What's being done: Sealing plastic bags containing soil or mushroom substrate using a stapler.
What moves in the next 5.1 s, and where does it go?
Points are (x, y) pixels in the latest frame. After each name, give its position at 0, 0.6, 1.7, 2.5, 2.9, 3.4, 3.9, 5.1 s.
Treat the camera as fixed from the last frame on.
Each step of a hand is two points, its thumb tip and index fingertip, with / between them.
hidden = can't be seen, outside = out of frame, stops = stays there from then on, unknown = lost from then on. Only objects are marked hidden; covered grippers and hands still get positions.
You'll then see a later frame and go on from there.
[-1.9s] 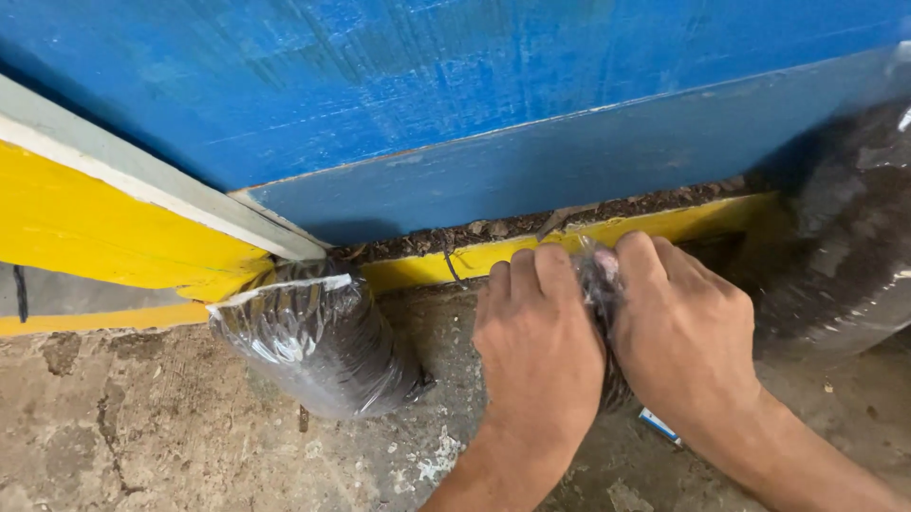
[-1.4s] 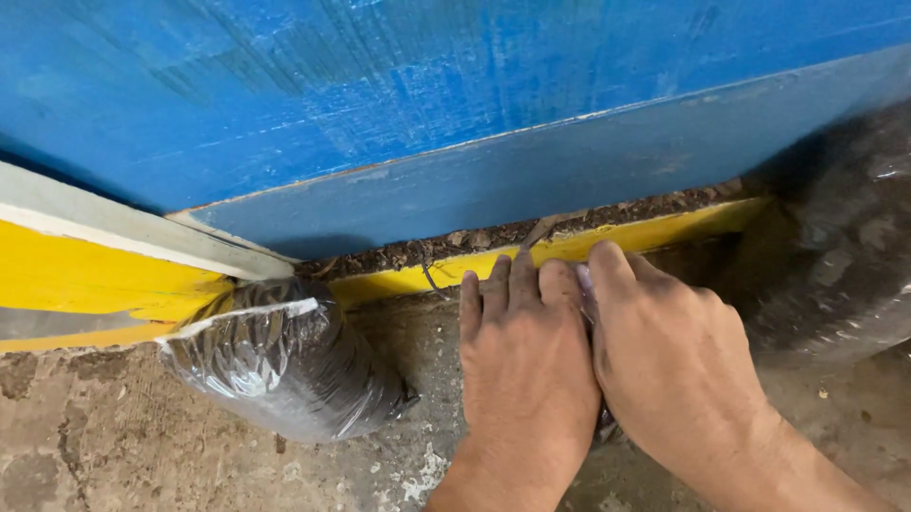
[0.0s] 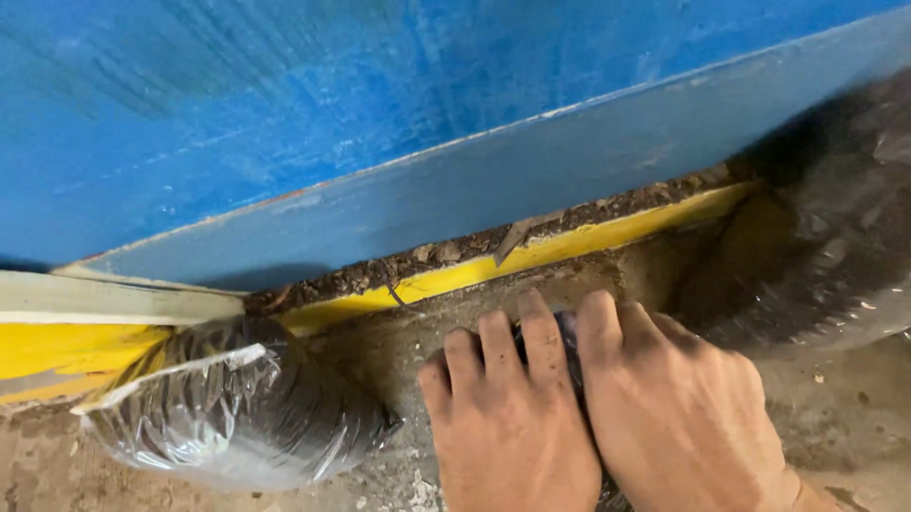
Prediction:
clear plastic bag of soil: (581, 398) (598, 425) (614, 459) (602, 480) (587, 501) outside outside outside
left hand: (562, 370)/(519, 292) (559, 381)/(536, 315) (577, 416)/(537, 333) (456, 412)/(472, 408) (452, 425)/(430, 445) (448, 448)/(422, 458) (408, 411)/(357, 454) (590, 468)/(560, 445)
right hand: (615, 350)/(624, 341) (624, 360)/(622, 344) (605, 363)/(618, 355) (764, 346)/(717, 352) (822, 385)/(776, 364) (545, 509)/(620, 372) (589, 478)/(649, 427) (612, 487)/(653, 454)

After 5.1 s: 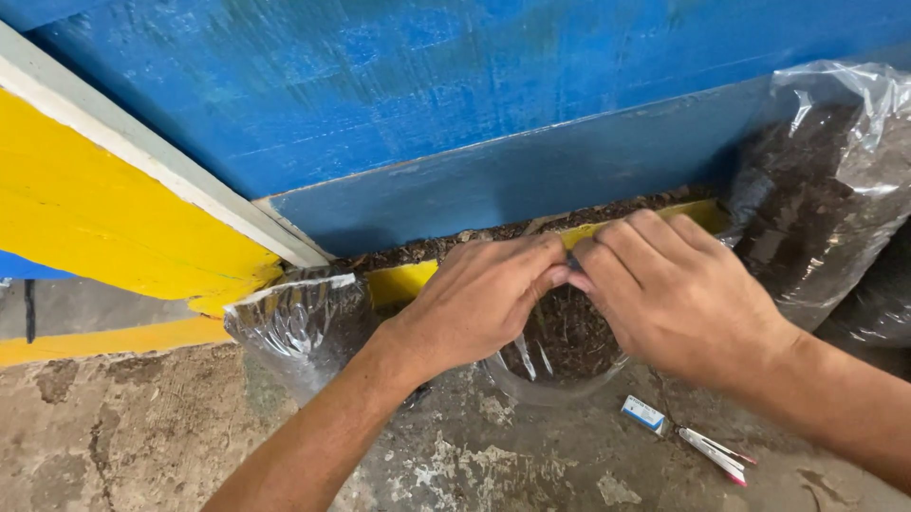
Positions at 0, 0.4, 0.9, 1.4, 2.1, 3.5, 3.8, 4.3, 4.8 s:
clear plastic bag of soil: (562, 330) (565, 330) (575, 325) (579, 326) (561, 335) (590, 328) (588, 333) (571, 325) (558, 322)
left hand: (566, 274)/(551, 276) (555, 264)/(520, 294) (551, 263)/(545, 245) (557, 264)/(547, 294) (555, 283)/(546, 294) (569, 298)/(552, 286) (582, 315)/(568, 302) (570, 283)/(561, 301) (544, 291)/(513, 295)
right hand: (576, 282)/(597, 257) (562, 259)/(606, 280) (574, 244)/(619, 278) (584, 244)/(637, 273) (590, 305)/(587, 287) (568, 279)/(600, 295) (571, 280)/(594, 302) (579, 307)/(599, 287) (566, 284)/(598, 289)

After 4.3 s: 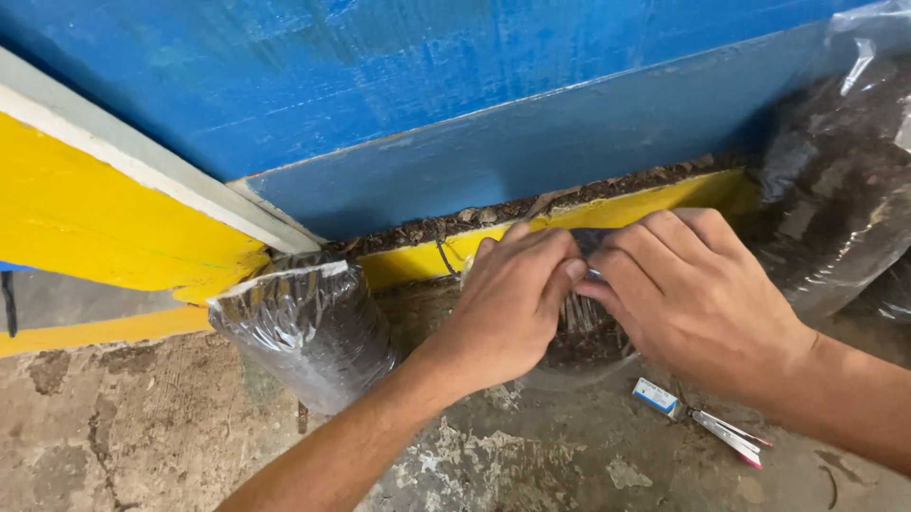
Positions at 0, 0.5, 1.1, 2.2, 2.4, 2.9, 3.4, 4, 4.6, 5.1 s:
clear plastic bag of soil: (581, 313) (567, 309) (592, 318) (593, 312) (593, 311) (578, 309) (583, 307) (593, 318) (594, 321) (601, 310)
left hand: (580, 267)/(570, 286) (551, 277)/(517, 280) (590, 302)/(568, 285) (588, 285)/(577, 261) (595, 300)/(574, 281) (585, 286)/(574, 288) (578, 287)/(564, 287) (565, 305)/(572, 299) (580, 269)/(567, 277) (572, 252)/(577, 250)
right hand: (590, 293)/(613, 270) (575, 267)/(610, 271) (578, 272)/(601, 277) (594, 269)/(618, 270) (594, 277)/(608, 276) (596, 300)/(609, 276) (614, 281)/(618, 274) (611, 287)/(620, 275) (605, 287)/(619, 293) (609, 252)/(633, 239)

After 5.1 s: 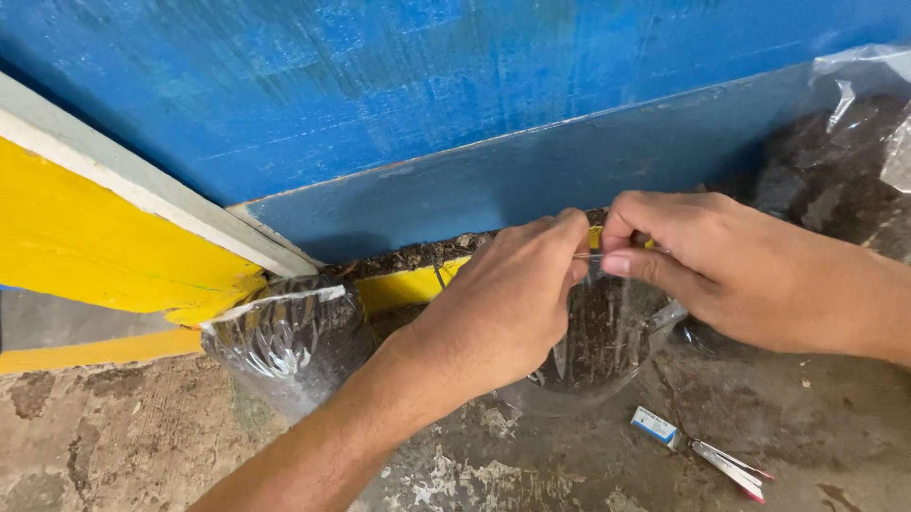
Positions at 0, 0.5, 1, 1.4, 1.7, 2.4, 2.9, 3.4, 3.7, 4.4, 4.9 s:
clear plastic bag of soil: (598, 330) (591, 334) (595, 331) (594, 334) (586, 334) (602, 335) (595, 334) (600, 336) (580, 336) (572, 335) (597, 340)
left hand: (569, 274)/(574, 272) (577, 263)/(576, 280) (602, 283)/(583, 267) (603, 272)/(581, 277) (589, 263)/(566, 284) (578, 278)/(576, 301) (599, 293)/(575, 286) (594, 295)/(582, 297) (574, 278)/(567, 300) (550, 278)/(519, 312) (595, 301)/(577, 298)
right hand: (605, 275)/(627, 262) (598, 250)/(608, 281) (602, 248)/(612, 258) (597, 248)/(617, 266) (618, 291)/(608, 258) (601, 268)/(618, 268) (611, 285)/(622, 276) (601, 271)/(616, 289) (600, 289)/(601, 249) (597, 289)/(615, 283) (590, 284)/(604, 287)

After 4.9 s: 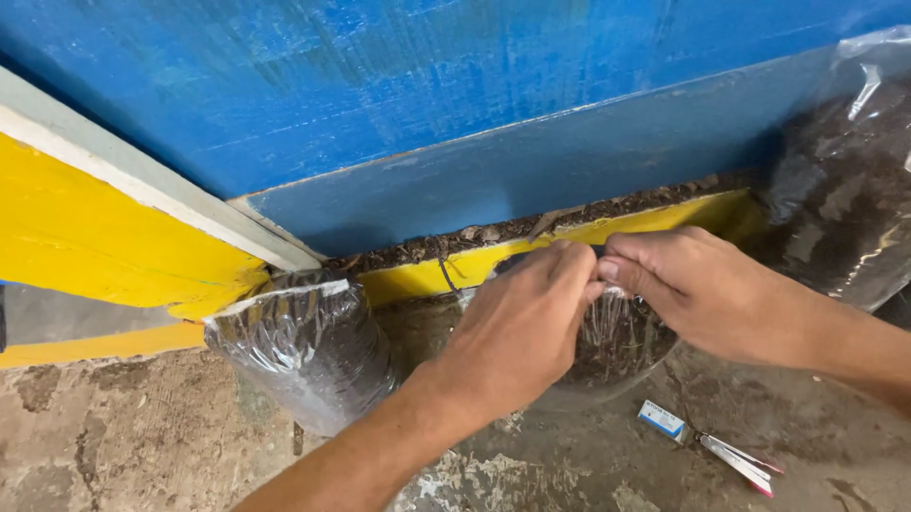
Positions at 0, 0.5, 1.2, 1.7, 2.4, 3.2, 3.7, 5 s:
clear plastic bag of soil: (604, 327) (583, 317) (598, 315) (587, 311) (601, 302) (611, 299) (615, 302) (594, 292)
metal stapler with pink tips: (737, 461) (737, 461) (737, 461) (737, 461) (737, 461) (750, 460) outside (639, 242)
left hand: (602, 288)/(583, 285) (584, 269)/(579, 287) (595, 292)/(579, 285) (588, 283)/(573, 290) (581, 277)/(575, 288) (582, 269)/(572, 282) (588, 267)/(572, 275) (576, 262)/(566, 267)
right hand: (596, 271)/(611, 274) (602, 329)/(603, 276) (599, 271)/(613, 273) (604, 305)/(612, 270) (707, 359)/(746, 282) (760, 481)/(774, 445) outside/(836, 388) (638, 280)/(627, 239)

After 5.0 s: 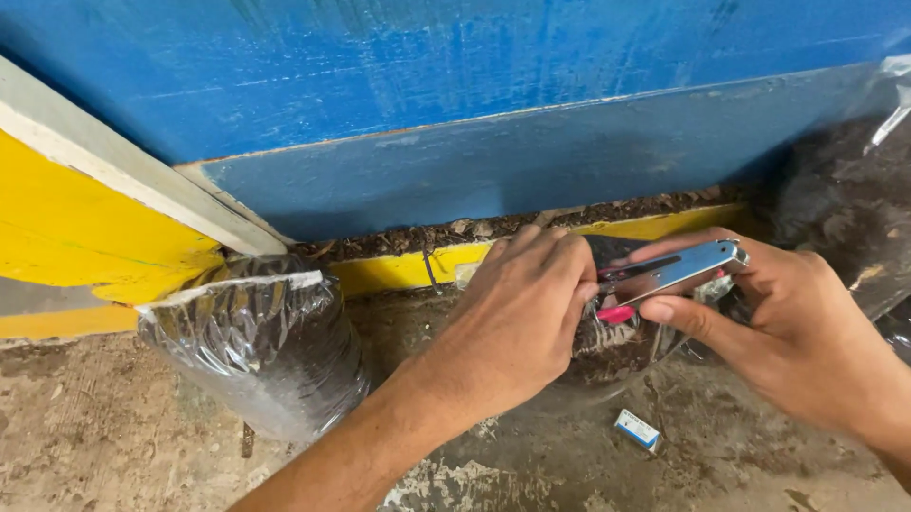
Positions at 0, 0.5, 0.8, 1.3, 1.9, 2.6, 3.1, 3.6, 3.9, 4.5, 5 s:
clear plastic bag of soil: (609, 324) (594, 326) (601, 324) (599, 337) (576, 339) (578, 336) (631, 331) (637, 350) (638, 343) (646, 343) (634, 349)
metal stapler with pink tips: (669, 276) (645, 269) (643, 270) (661, 269) (638, 274) (625, 268) (831, 330) outside stops
left hand: (591, 290)/(579, 294) (583, 290)/(574, 289) (615, 324)/(588, 283) (594, 319)/(579, 298) (564, 306)/(552, 302) (592, 331)/(571, 300) (628, 324)/(605, 289) (664, 309)/(632, 315) (658, 305)/(636, 306) (657, 308)/(641, 308) (684, 299)/(643, 304)
right hand: (653, 313)/(641, 267) (625, 313)/(637, 257) (622, 311)/(634, 264) (637, 306)/(634, 277) (629, 312)/(614, 268) (603, 309)/(610, 266) (805, 352)/(809, 347) (802, 316)/(808, 231) (693, 256)/(694, 260) (708, 260)/(754, 298) (738, 240)/(731, 207)

